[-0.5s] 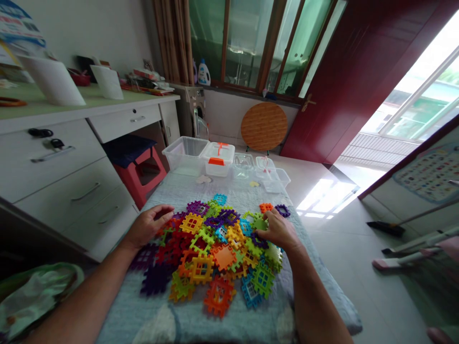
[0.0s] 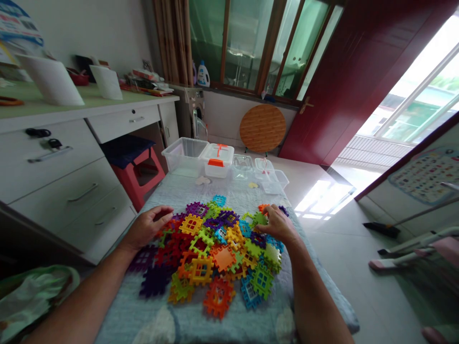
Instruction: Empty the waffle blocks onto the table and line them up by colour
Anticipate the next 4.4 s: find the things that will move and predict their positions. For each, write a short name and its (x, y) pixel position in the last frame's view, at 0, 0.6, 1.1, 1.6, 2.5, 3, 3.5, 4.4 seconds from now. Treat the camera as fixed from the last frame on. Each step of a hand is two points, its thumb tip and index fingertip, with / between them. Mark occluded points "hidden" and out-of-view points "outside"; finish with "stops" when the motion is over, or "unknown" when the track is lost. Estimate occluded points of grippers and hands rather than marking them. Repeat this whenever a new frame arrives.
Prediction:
solid green waffle block: (259, 220) (257, 220) (254, 199) (249, 207) stops
right hand: (258, 228)/(263, 216) (257, 229)/(258, 219) (254, 208)/(254, 196) (250, 215)/(247, 205) (255, 215)/(250, 200) (259, 215)/(253, 201) (262, 213)/(255, 195) (246, 215)/(242, 200)

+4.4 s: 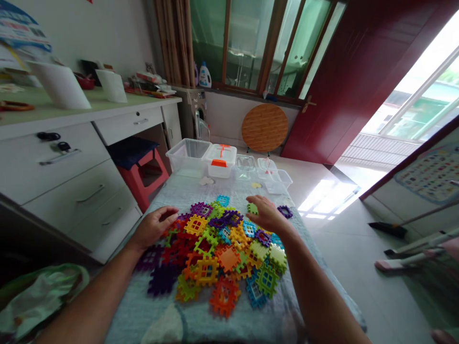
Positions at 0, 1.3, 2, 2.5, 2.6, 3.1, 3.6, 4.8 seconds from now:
purple waffle block: (231, 218) (231, 218) (228, 221) (221, 220) (229, 212) (234, 218) (234, 217) (284, 210)
right hand: (250, 215)/(246, 200) (260, 237)/(262, 232) (221, 227)/(221, 217) (225, 223)/(223, 211) (231, 217)/(230, 214) (233, 224)/(235, 222) (230, 221)/(235, 212) (290, 218)/(280, 206)

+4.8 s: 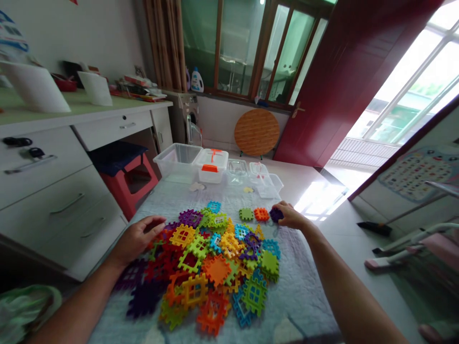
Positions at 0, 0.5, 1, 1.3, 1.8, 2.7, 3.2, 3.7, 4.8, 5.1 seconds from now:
light blue waffle block: (214, 206) (214, 206) (214, 206) (217, 209) (205, 216) hidden hidden hidden hidden hidden
lime green window waffle block: (217, 221) (217, 221) (217, 221) (217, 221) (212, 226) (225, 205) (227, 208) (229, 211) stops
left hand: (167, 225)/(167, 221) (167, 224)/(167, 221) (201, 203)/(207, 202) (215, 210)/(220, 210) (205, 212)/(208, 211) (168, 223)/(172, 222) stops
right hand: (281, 223)/(272, 211) (279, 221)/(271, 203) (234, 225)/(227, 215) (227, 223)/(221, 210) (223, 228)/(214, 221) (231, 201)/(230, 208) (229, 212)/(227, 203) (232, 217)/(226, 208) (235, 218)/(229, 210) (207, 220)/(203, 211)

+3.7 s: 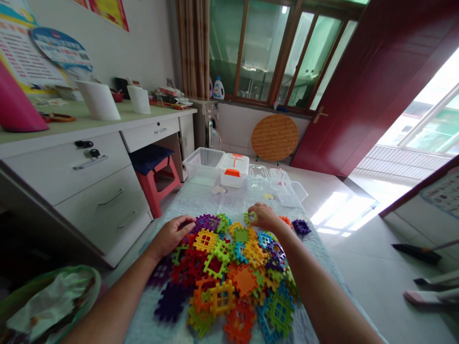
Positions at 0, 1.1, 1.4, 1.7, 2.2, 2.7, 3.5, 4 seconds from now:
lime green window waffle block: hidden hidden (223, 225) (223, 225) (222, 226) (237, 217) (246, 211) (250, 219)
right hand: (254, 223)/(247, 213) (256, 225)/(250, 216) (230, 224)/(226, 214) (229, 229)/(223, 218) (225, 234)/(223, 228) (244, 224)/(238, 220) (246, 221)/(242, 206) (252, 230)/(249, 216)

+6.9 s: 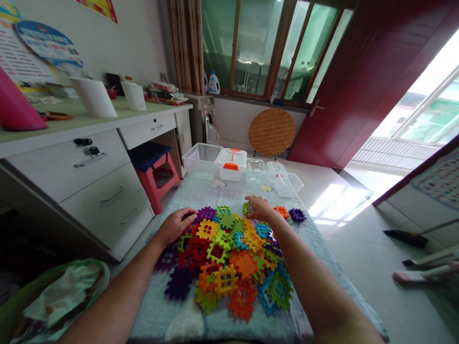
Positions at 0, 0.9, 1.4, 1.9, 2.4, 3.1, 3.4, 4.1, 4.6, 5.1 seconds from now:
green window waffle block: (227, 221) (227, 221) (227, 221) (227, 220) (246, 204) (249, 208) stops
solid green waffle block: (238, 226) (238, 216) (246, 221) (246, 221) (246, 221) (244, 220) (271, 194) (262, 210) (266, 210) (266, 210)
right hand: (249, 217)/(244, 200) (248, 214)/(242, 214) (253, 219)/(247, 219) (229, 226)/(226, 218) (245, 212)/(245, 205) (245, 225)/(248, 217) (271, 203)/(269, 193) (267, 218)/(261, 206) (294, 223)/(293, 216) (300, 230)/(297, 228)

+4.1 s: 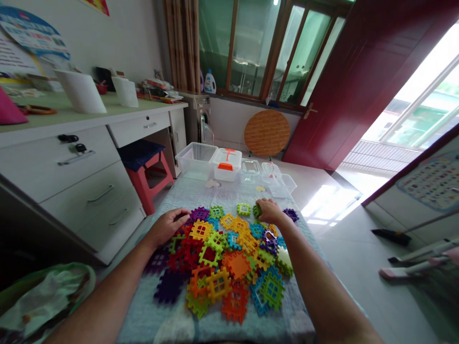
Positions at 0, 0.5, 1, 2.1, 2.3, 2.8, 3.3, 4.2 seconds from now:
left hand: (192, 216)/(193, 216) (187, 211)/(190, 215) (184, 209)/(187, 210) (204, 240)/(209, 220) (207, 229)/(206, 227) (205, 227)/(205, 223) (257, 248)/(247, 234) (190, 242)/(213, 220)
right hand: (262, 218)/(256, 207) (288, 223)/(287, 217) (293, 230)/(291, 228) stops

